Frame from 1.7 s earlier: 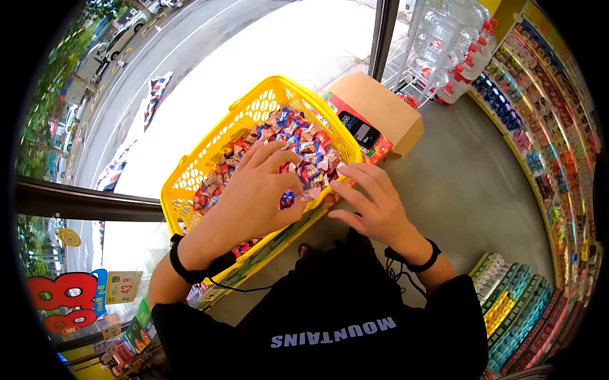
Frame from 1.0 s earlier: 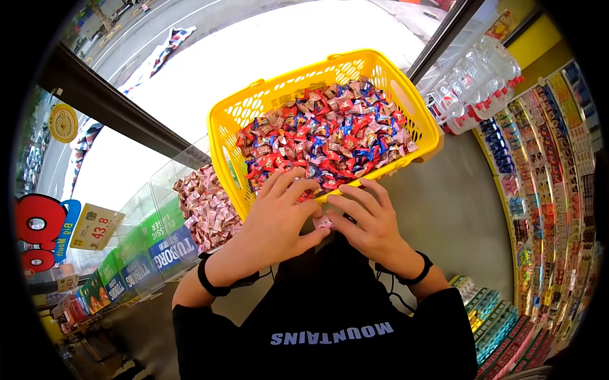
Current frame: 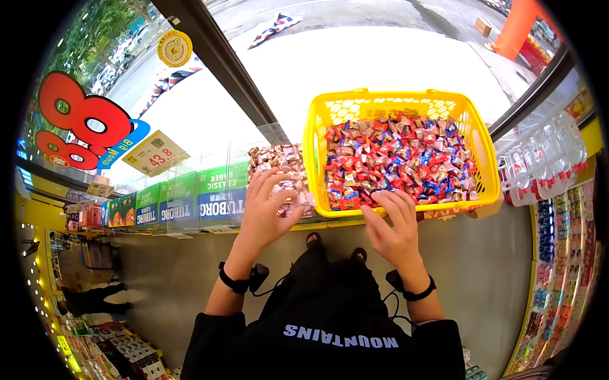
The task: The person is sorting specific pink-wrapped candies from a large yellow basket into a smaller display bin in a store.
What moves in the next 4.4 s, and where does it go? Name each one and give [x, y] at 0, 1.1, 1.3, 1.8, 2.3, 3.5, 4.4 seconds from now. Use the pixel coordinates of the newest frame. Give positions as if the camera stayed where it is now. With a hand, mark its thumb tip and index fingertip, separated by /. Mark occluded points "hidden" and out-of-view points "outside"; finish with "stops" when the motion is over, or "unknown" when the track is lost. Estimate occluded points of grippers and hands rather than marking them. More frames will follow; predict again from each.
pink-wrapped candy: hidden hidden hidden [475, 181] [467, 175] [398, 213] [305, 207]
left hand: [299, 207]/[293, 199] [267, 177]/[267, 166] [289, 180]/[291, 164] [377, 191]/[378, 175] [373, 187]/[374, 173] [393, 217]/[391, 208] [305, 212]/[300, 197]
right hand: [372, 219]/[365, 207] [361, 191]/[359, 180] [374, 198]/[374, 188] [479, 183]/[484, 174] [472, 180]/[472, 179] [403, 220]/[406, 207] [317, 209]/[314, 202]

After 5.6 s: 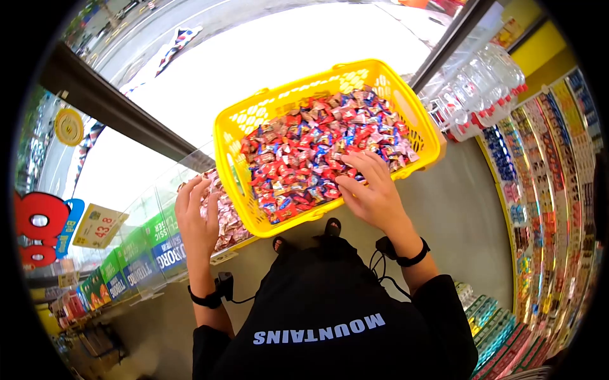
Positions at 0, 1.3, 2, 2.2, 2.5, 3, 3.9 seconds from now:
pink-wrapped candy: hidden [382, 144] [267, 232] [256, 235] [234, 242] hidden hidden
left hand: [215, 197]/[207, 184] [287, 198]/[284, 178] [253, 237]/[251, 234] [250, 244]/[242, 235] [237, 248]/[228, 237] [240, 228]/[231, 219] [255, 214]/[256, 194]
right hand: [345, 188]/[344, 181] [393, 147]/[391, 139] [272, 240]/[272, 224] [264, 234]/[262, 226] [248, 241]/[238, 235] [244, 223]/[244, 207] [302, 234]/[297, 213]

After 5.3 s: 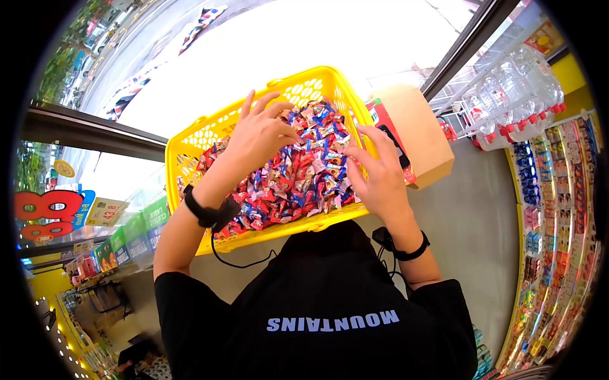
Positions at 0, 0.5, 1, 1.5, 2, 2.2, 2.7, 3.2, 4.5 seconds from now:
pink-wrapped candy: hidden [303, 218] [245, 245] [169, 253] hidden hidden hidden hidden hidden
left hand: [292, 141]/[292, 138] [298, 218]/[294, 211] [238, 249]/[228, 245] [168, 255]/[163, 253] [171, 240]/[168, 239] [167, 235]/[163, 228] [176, 227]/[168, 212] [194, 241]/[177, 214] [232, 228]/[219, 203]
right hand: [351, 163]/[349, 150] [301, 209]/[299, 192] [253, 243]/[250, 237] [185, 256]/[178, 248] [202, 229]/[195, 222] [200, 228]/[192, 223] [203, 226]/[197, 219] [210, 249]/[203, 225] [346, 156]/[342, 140]

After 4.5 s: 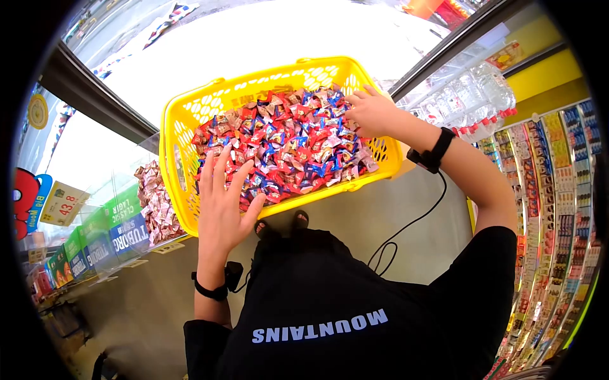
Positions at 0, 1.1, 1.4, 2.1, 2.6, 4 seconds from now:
pink-wrapped candy: hidden [304, 205] [308, 201] [187, 218] hidden hidden
left hand: [259, 194]/[248, 164] [295, 201]/[301, 191] [292, 205]/[305, 188] [185, 231]/[172, 218] [141, 230]/[137, 225] [215, 202]/[210, 179]
right hand: [356, 134]/[351, 121] [311, 208]/[310, 195] [321, 200]/[321, 191] [252, 199]/[241, 189] [217, 192]/[208, 182] [271, 191]/[264, 174]

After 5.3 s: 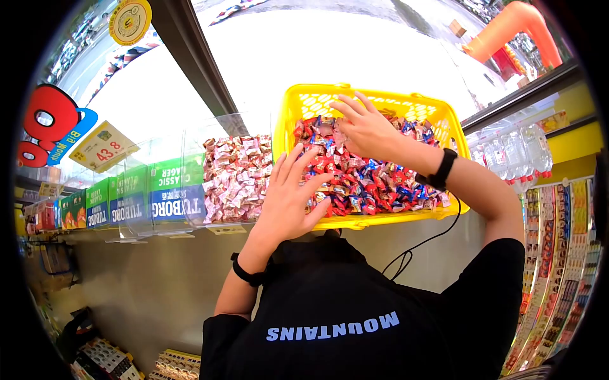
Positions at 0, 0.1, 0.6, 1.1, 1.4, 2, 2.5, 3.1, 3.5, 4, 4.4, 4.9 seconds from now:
pink-wrapped candy: [340, 139] [338, 155] [355, 225] [338, 218] [327, 221] hidden hidden hidden hidden hidden hidden hidden
pink-wrapped candy: hidden hidden hidden hidden hidden hidden hidden [423, 174] [445, 182] [432, 212] [377, 206] [331, 208]
left hand: [326, 201]/[330, 175] [328, 200]/[329, 174] [343, 226]/[351, 221] [331, 226]/[330, 213] [320, 225]/[319, 212] [242, 183]/[240, 163] [348, 146]/[376, 129] [420, 174]/[426, 170] [442, 182]/[446, 175] [431, 215]/[437, 202] [367, 205]/[371, 199] [325, 218]/[321, 200]
right hand: [346, 140]/[345, 128] [348, 158]/[347, 147] [358, 230]/[353, 216] [344, 220]/[344, 213] [343, 220]/[341, 212] [392, 211]/[398, 202] [420, 210]/[427, 203] [450, 217]/[461, 209] [448, 213]/[459, 204] [421, 203]/[426, 192] [376, 204]/[378, 195] [344, 201]/[340, 194]

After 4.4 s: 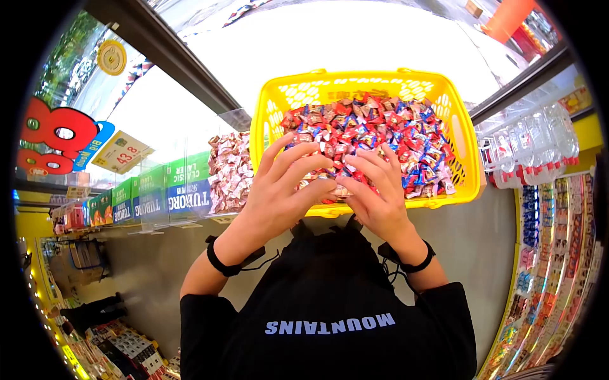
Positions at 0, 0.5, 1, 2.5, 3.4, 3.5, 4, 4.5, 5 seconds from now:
pink-wrapped candy: [340, 192] [296, 195] [265, 174] hidden hidden hidden hidden hidden hidden
pink-wrapped candy: hidden hidden hidden hidden hidden hidden [420, 172] [337, 209] [214, 175]
left hand: [326, 191]/[326, 184] [293, 205]/[284, 188] [256, 188]/[247, 179] [329, 199]/[336, 168] [341, 184]/[344, 167] [342, 187]/[344, 169] [345, 191]/[349, 175] [335, 215]/[332, 202] [222, 185]/[219, 177]
right hand: [346, 190]/[342, 180] [311, 187]/[302, 181] [318, 181]/[304, 171] [379, 212]/[384, 195] [446, 175]/[444, 171] [443, 174]/[443, 173] [429, 179]/[433, 169] [344, 215]/[349, 202] [363, 187]/[367, 167]

